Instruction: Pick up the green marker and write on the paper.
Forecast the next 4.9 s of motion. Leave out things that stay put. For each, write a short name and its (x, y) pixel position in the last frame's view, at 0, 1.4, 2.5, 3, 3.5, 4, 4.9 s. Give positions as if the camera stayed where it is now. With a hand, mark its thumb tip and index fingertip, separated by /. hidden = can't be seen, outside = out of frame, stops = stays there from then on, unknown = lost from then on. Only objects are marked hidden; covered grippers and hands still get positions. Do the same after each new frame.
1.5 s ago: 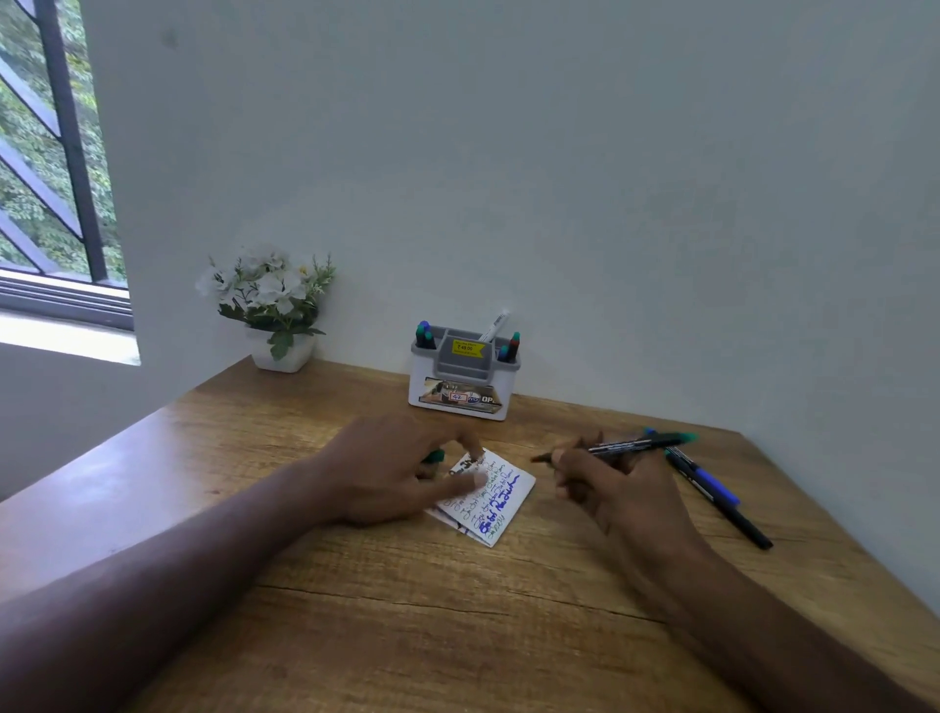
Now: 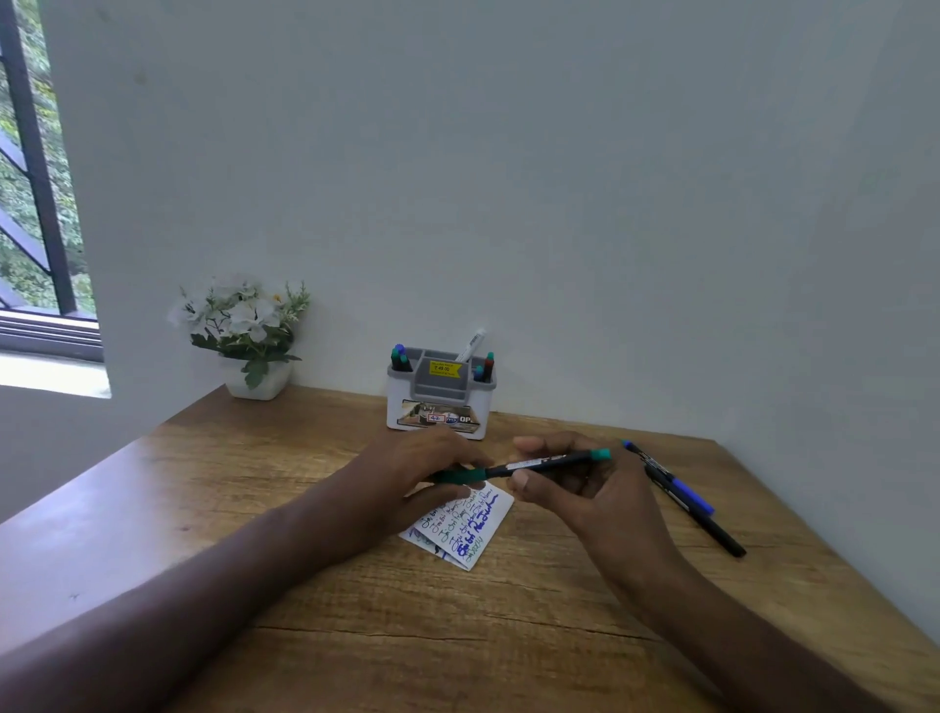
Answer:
marker with green cap: (532, 465) (443, 343) hidden hidden hidden hidden hidden
black marker with green end: (695, 513) (695, 513) hidden (594, 489) (521, 440) (545, 453) (548, 478)
left hand: (461, 490)/(487, 458) (450, 358)/(447, 273) (424, 403)/(430, 371) (446, 464)/(453, 443) (486, 469)/(501, 480) (496, 475)/(508, 441) (464, 536)/(480, 479)
right hand: (521, 484)/(525, 455) (560, 449)/(568, 404) (674, 480)/(640, 473) (578, 444)/(561, 471) (523, 446)/(515, 429) (527, 441)/(496, 441) (503, 510)/(502, 509)

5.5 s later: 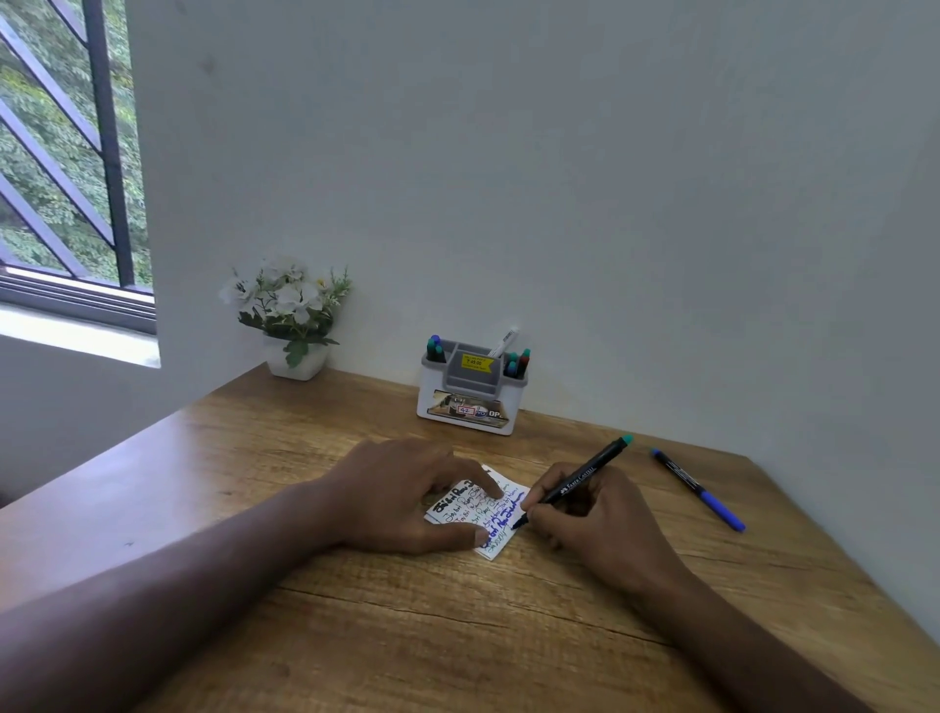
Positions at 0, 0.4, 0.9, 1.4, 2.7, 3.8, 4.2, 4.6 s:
black marker with green end: (576, 479) (575, 477) (577, 476) (577, 472) (606, 458) (550, 474) (545, 465) (449, 278)
left hand: (489, 526)/(506, 474) (489, 525)/(504, 471) (489, 527)/(506, 476) (489, 526)/(506, 474) (473, 444)/(494, 419) (494, 478)/(515, 453) (518, 493)/(542, 458) (460, 295)/(451, 260)
right hand: (525, 506)/(526, 507) (528, 503)/(527, 502) (530, 501)/(529, 502) (530, 498)/(527, 495) (596, 454)/(569, 447) (536, 468)/(536, 454) (529, 466)/(540, 444) (624, 433)/(635, 402)

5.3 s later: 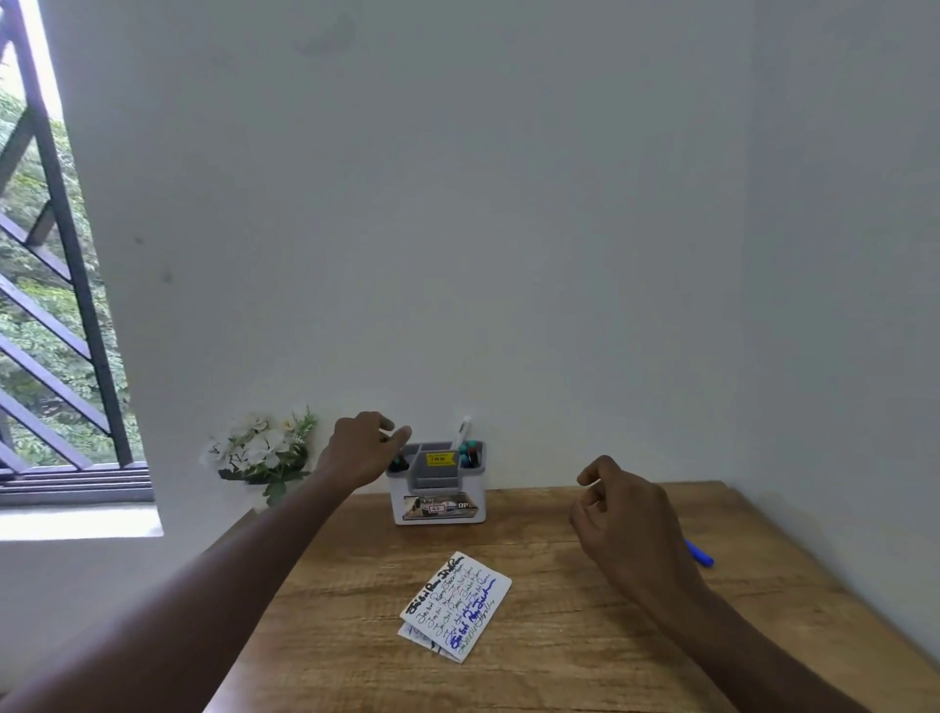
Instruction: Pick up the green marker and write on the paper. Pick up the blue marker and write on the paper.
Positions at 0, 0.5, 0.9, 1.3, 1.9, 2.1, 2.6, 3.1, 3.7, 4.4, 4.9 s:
black marker with green end: (385, 431) (385, 450) stops
marker with blue cap: (695, 551) (695, 551) (626, 522) (504, 536) (479, 544) (487, 542) (540, 547) (525, 555) stops
left hand: (406, 426)/(388, 431) (411, 497)/(409, 497) (450, 553)/(451, 546) (475, 565)/(478, 525) (468, 561)/(478, 545) (465, 557)/(474, 543) (480, 616)/(488, 565) stops
right hand: (577, 495)/(581, 479) (659, 524)/(643, 520) (664, 526)/(653, 526) (503, 545)/(505, 528) (481, 544)/(465, 536) (487, 540)/(469, 536) (510, 575)/(509, 565) (501, 576)/(505, 578) (504, 578)/(508, 577) (511, 570)/(511, 573) (510, 573)/(512, 576)

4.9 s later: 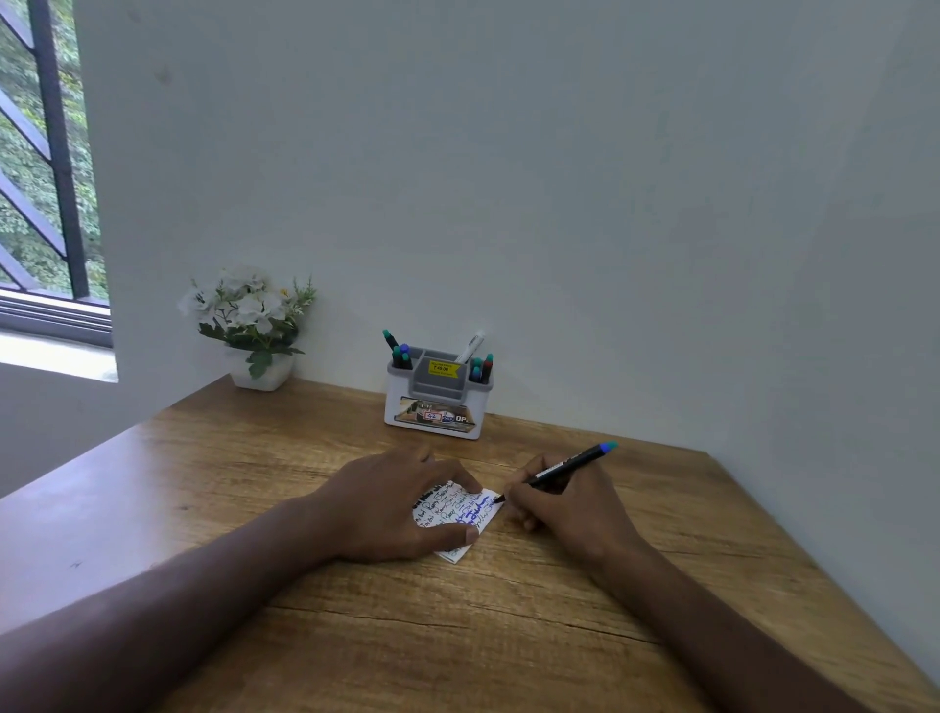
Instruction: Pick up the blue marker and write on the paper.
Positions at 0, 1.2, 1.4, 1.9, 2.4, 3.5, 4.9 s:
marker with blue cap: (558, 470) (601, 458) (591, 458) (557, 455) (516, 469) (510, 334) (490, 364)
left hand: (479, 528)/(485, 479) (438, 458)/(461, 434) (426, 447)/(463, 421) (449, 462)/(472, 435) (466, 474)/(481, 450) (462, 518)/(456, 461) (431, 497)/(449, 468)
right hand: (511, 490)/(512, 493) (551, 460)/(554, 452) (554, 447)/(543, 447) (547, 452)/(537, 446) (513, 469)/(510, 457) (511, 336)/(512, 324) (465, 490)/(495, 455)

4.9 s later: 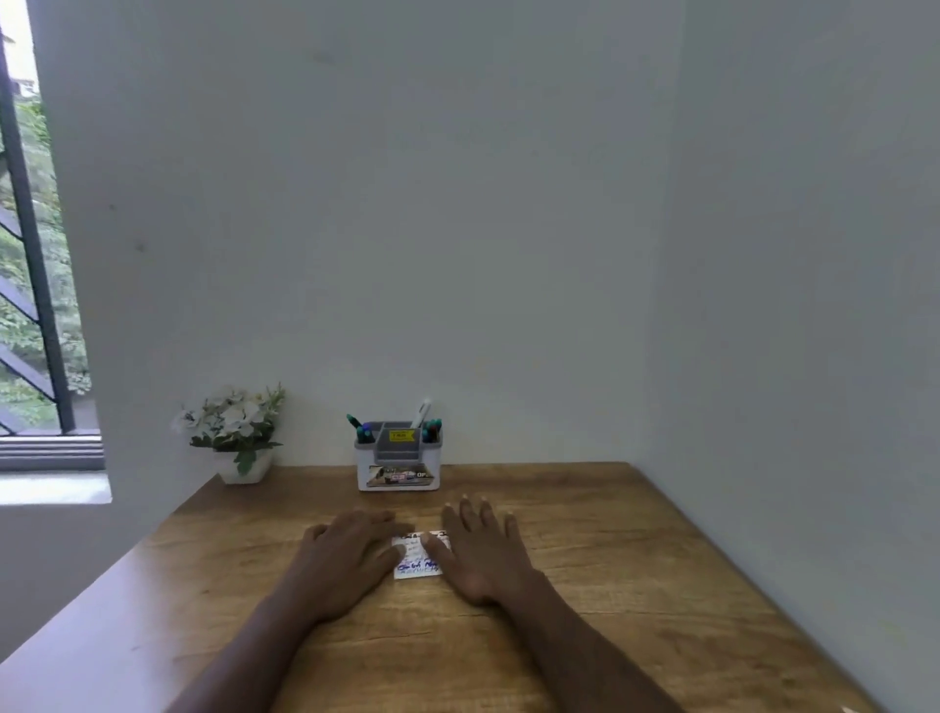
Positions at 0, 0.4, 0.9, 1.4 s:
right hand: (426, 533)/(450, 501) (428, 541)/(454, 507) (439, 534)/(463, 509) (443, 540)/(466, 502)

